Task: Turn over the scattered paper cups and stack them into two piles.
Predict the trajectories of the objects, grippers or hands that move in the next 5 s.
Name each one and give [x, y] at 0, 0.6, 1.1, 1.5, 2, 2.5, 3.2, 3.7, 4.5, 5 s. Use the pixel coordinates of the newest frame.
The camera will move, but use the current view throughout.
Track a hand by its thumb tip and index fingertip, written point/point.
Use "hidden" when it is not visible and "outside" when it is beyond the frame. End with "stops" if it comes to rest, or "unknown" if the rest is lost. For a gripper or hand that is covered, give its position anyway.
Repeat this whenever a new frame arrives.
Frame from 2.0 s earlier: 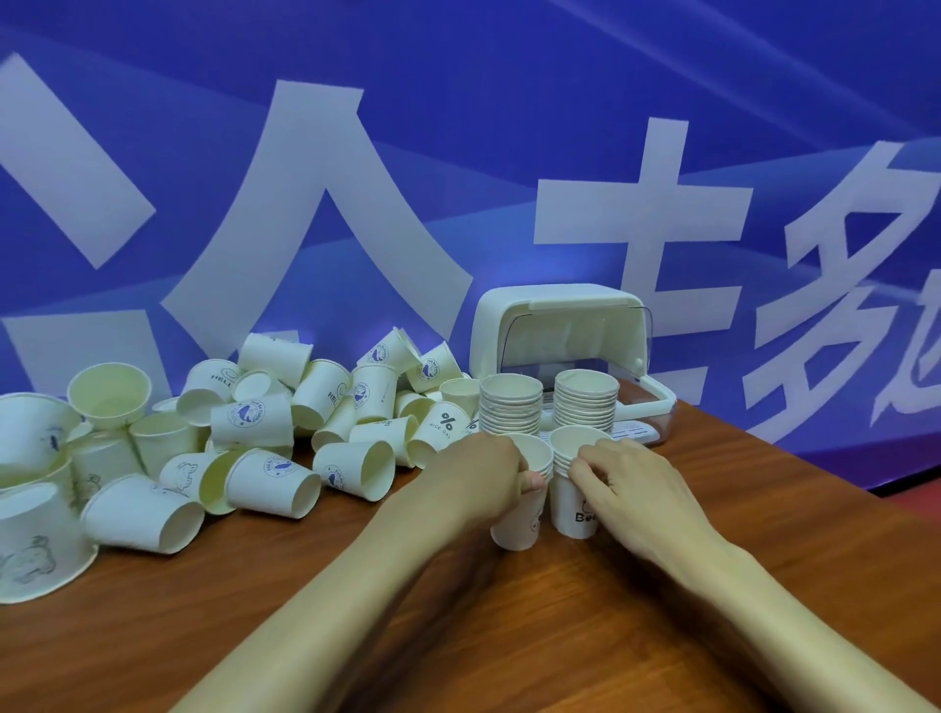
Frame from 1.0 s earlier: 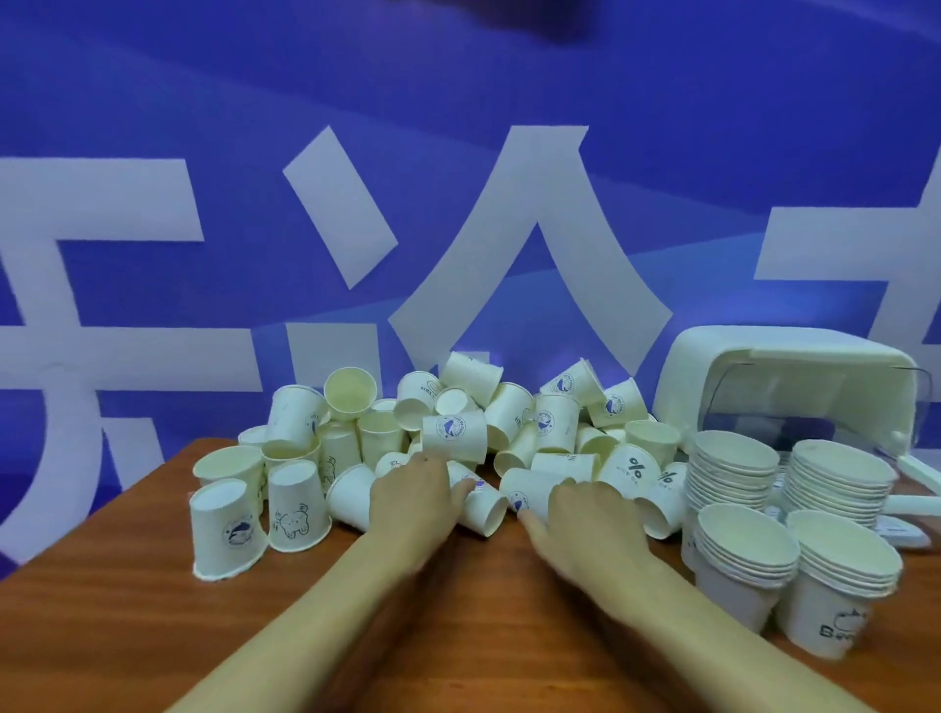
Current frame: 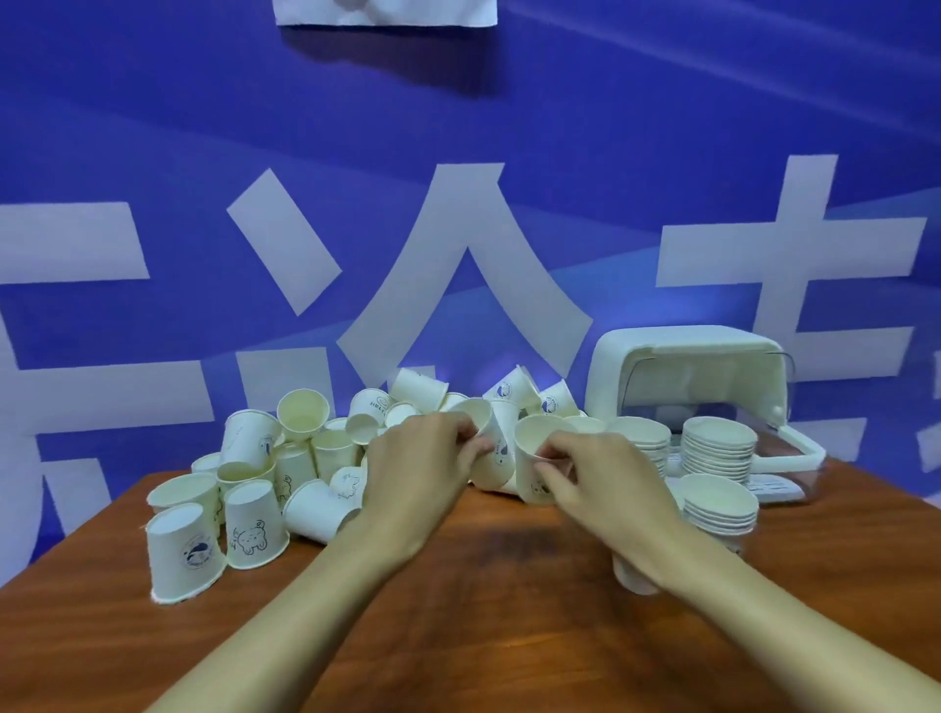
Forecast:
white paper cup with blue logo: [479, 437] [677, 455] [674, 498] [669, 499] hidden hidden [640, 493] hidden hidden hidden
white paper cup with blue logo: [540, 453] [758, 443] [712, 497] [708, 495] [667, 490] [667, 490] [667, 490] hidden hidden hidden
white paper cup: [316, 510] [316, 510] [316, 510] [316, 510] [316, 510] [347, 514] [422, 470] [658, 456] [658, 498] [659, 497]
white paper cup with blue logo: [407, 443] [407, 443] [407, 443] [407, 443] [407, 443] [405, 441] [478, 479] [753, 445] [709, 492] [711, 492]
left hand: [491, 429]/[470, 443] [676, 481]/[655, 474] [673, 514]/[635, 528] [674, 516]/[643, 529] [516, 480]/[504, 473] [341, 495]/[313, 456] [425, 476]/[410, 478] [673, 472]/[663, 471] [662, 505]/[633, 528] [663, 510]/[636, 528]
right hand: [537, 460]/[539, 464] [768, 470]/[762, 471] [710, 498]/[726, 523] [719, 497]/[738, 537] [571, 475]/[572, 484] [409, 436]/[436, 433] [503, 476]/[512, 489] [776, 462]/[774, 461] [711, 498]/[747, 539] [712, 494]/[740, 539]

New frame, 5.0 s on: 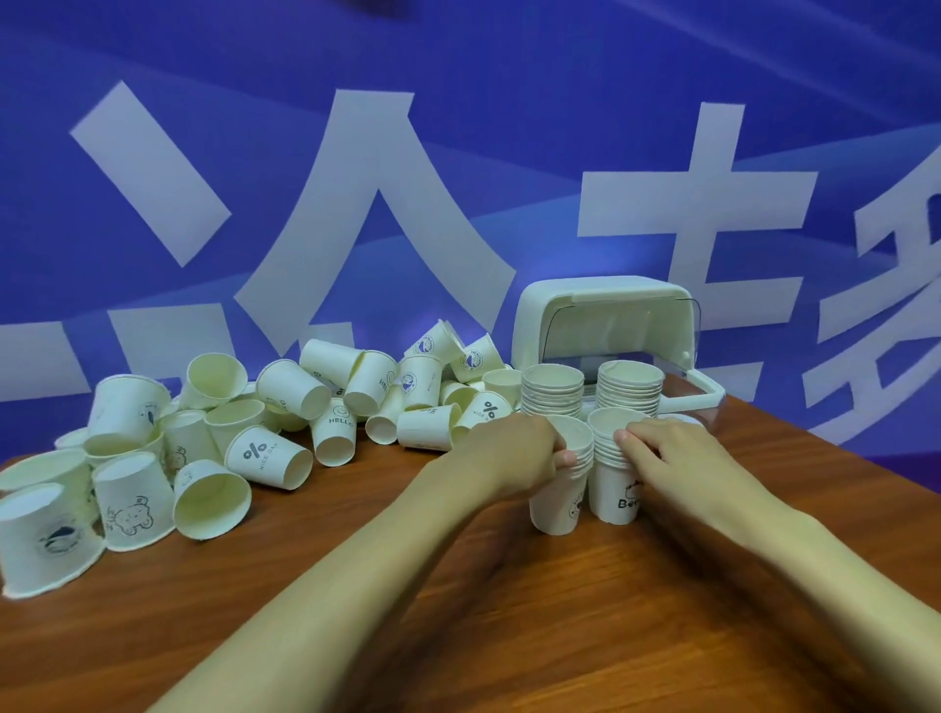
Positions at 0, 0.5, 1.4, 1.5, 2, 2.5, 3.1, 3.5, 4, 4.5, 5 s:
white paper cup with small print: [126, 409] [126, 409] [126, 409] [126, 409] [141, 403] [143, 394] [351, 324] [580, 348] [567, 418] [571, 431] [569, 434]
white paper cup with smiley: [293, 390] [293, 390] [293, 390] [293, 390] [273, 390] [249, 382] [401, 345] [643, 342] [622, 405] [628, 425] [621, 427]
left hand: [571, 450]/[543, 469] [572, 449]/[544, 473] [286, 380]/[282, 356] [219, 383]/[214, 356] [130, 387]/[131, 344] [132, 362]/[125, 373] [356, 311]/[338, 317] [591, 334]/[569, 334] [574, 433]/[552, 434] [567, 441]/[530, 455] [567, 443]/[536, 457]
right hand: [617, 432]/[641, 472] [618, 431]/[633, 467] [335, 362]/[329, 330] [290, 374]/[284, 345] [267, 375]/[260, 359] [252, 375]/[240, 376] [409, 336]/[421, 339] [653, 337]/[667, 347] [625, 407]/[637, 416] [638, 440]/[652, 452] [644, 444]/[655, 435]

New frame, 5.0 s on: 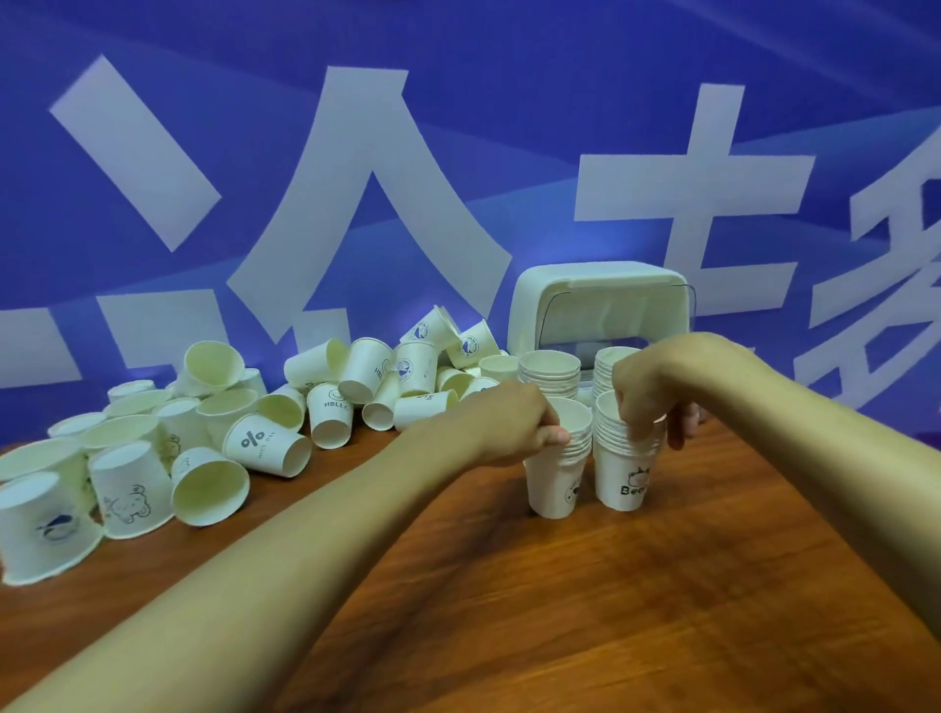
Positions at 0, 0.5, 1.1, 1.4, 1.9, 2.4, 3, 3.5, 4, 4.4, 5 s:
white paper cup with line drawing: [210, 368] [210, 368] [210, 368] [221, 362] [213, 322] [398, 334] [558, 366] [572, 399] [564, 411] hidden hidden
white paper cup: [316, 365] [316, 365] [316, 365] [302, 361] [289, 322] [454, 352] [644, 343] [633, 387] [626, 400] stops
left hand: [564, 429]/[534, 443] [519, 360]/[508, 352] [162, 387]/[179, 357] [176, 380]/[206, 365] [187, 318]/[194, 322] [400, 344]/[400, 338] [560, 374]/[559, 366] [580, 399]/[559, 412] [577, 410]/[557, 431] [443, 414]/[432, 384] [75, 507]/[62, 464]
right hand: [639, 430]/[651, 421] [581, 387]/[601, 378] [291, 377]/[290, 364] [319, 356]/[326, 342] [307, 317]/[287, 307] [452, 359]/[464, 360] [657, 345]/[661, 349] [638, 397]/[645, 404] [622, 413]/[632, 424] [454, 408]/[455, 379] [181, 479]/[172, 440]

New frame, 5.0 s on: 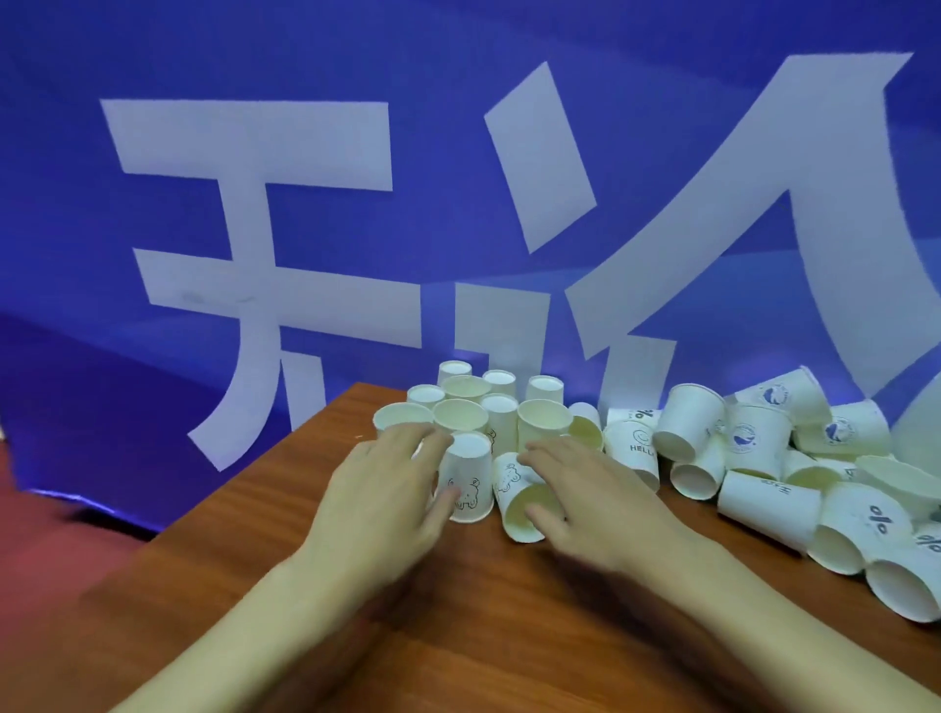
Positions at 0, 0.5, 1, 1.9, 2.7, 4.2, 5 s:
white paper cup with blue logo: [414, 495] [412, 492] [435, 548] [488, 559] outside outside outside
white paper cup with animal drawing: [523, 500] [517, 505] [507, 546] [571, 564] outside outside outside
left hand: [451, 496]/[444, 448] [418, 497]/[411, 474] [474, 508]/[439, 456] [505, 557]/[477, 547] outside outside outside
right hand: [526, 498]/[516, 449] [518, 486]/[505, 478] [507, 476]/[527, 471] [585, 577]/[600, 570] outside outside outside

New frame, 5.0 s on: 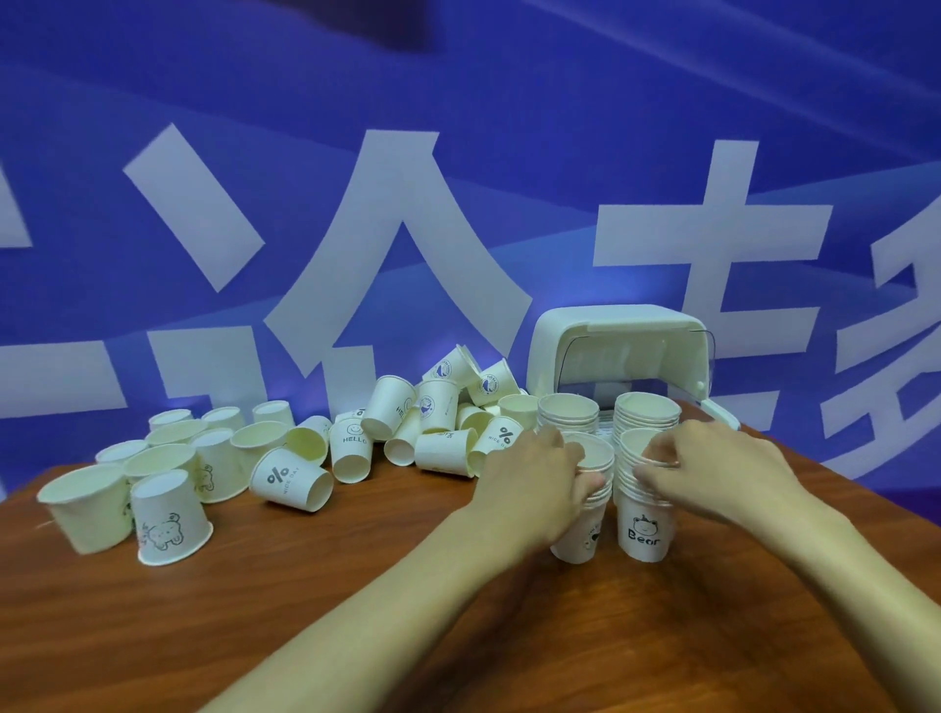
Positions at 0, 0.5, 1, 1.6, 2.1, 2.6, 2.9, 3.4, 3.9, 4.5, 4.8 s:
white paper cup with elephant drawing: [169, 516] [166, 518] [163, 519] [208, 546] [243, 520] [412, 400] [560, 388] [591, 443] [588, 451] [581, 446] [581, 446]
white paper cup with percent sign: [291, 479] [291, 479] [280, 494] [272, 514] [306, 503] [473, 383] [640, 365] [675, 389] [646, 448] [654, 444] [654, 444]
left hand: [598, 469]/[576, 457] [234, 472]/[223, 451] [178, 516]/[135, 528] [197, 520]/[184, 465] [245, 521]/[227, 522] [414, 397]/[400, 404] [561, 397]/[547, 400] [605, 448]/[576, 458] [597, 457]/[572, 476] [598, 439]/[576, 423] [400, 449]/[391, 441]
right hand: [636, 453]/[651, 469] [339, 448]/[340, 436] [250, 482]/[268, 446] [248, 501]/[261, 480] [291, 491]/[296, 481] [485, 379]/[488, 377] [654, 353]/[654, 348] [695, 371]/[692, 380] [645, 453]/[646, 468] [615, 414]/[627, 407] [427, 441]/[437, 443]

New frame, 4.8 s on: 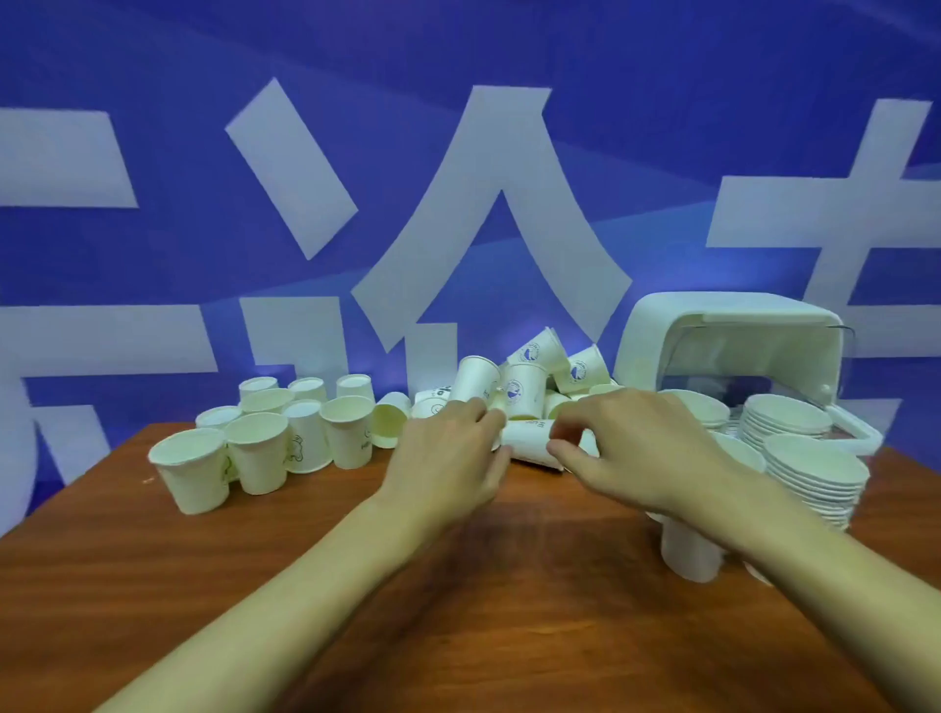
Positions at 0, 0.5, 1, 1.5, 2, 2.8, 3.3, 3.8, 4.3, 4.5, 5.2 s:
white paper cup with pale interior: [259, 451] [259, 451] [269, 452] [392, 454] [632, 359] [757, 406] [735, 453] [737, 453] [733, 454] [734, 453] [704, 459]
white paper cup with pale interior: [348, 431] [348, 431] [343, 444] [442, 455] [692, 378] [840, 376] [823, 423] [787, 451] [785, 451] [787, 452] hidden
left hand: [512, 441]/[498, 430] [250, 460]/[230, 431] [275, 458]/[254, 466] [408, 442]/[383, 443] [648, 368]/[626, 373] [771, 413]/[742, 408] [742, 462]/[710, 485] [745, 458]/[715, 483] [742, 458]/[704, 477] [738, 461]/[703, 473] [421, 418]/[410, 396]
right hand: [550, 436]/[554, 438] [345, 444]/[345, 408] [338, 440]/[352, 443] [448, 452]/[459, 450] [722, 371]/[717, 370] [884, 371]/[882, 369] [857, 414]/[856, 427] [803, 463]/[819, 497] [806, 464]/[821, 496] [805, 464]/[817, 499] [488, 440]/[481, 429]

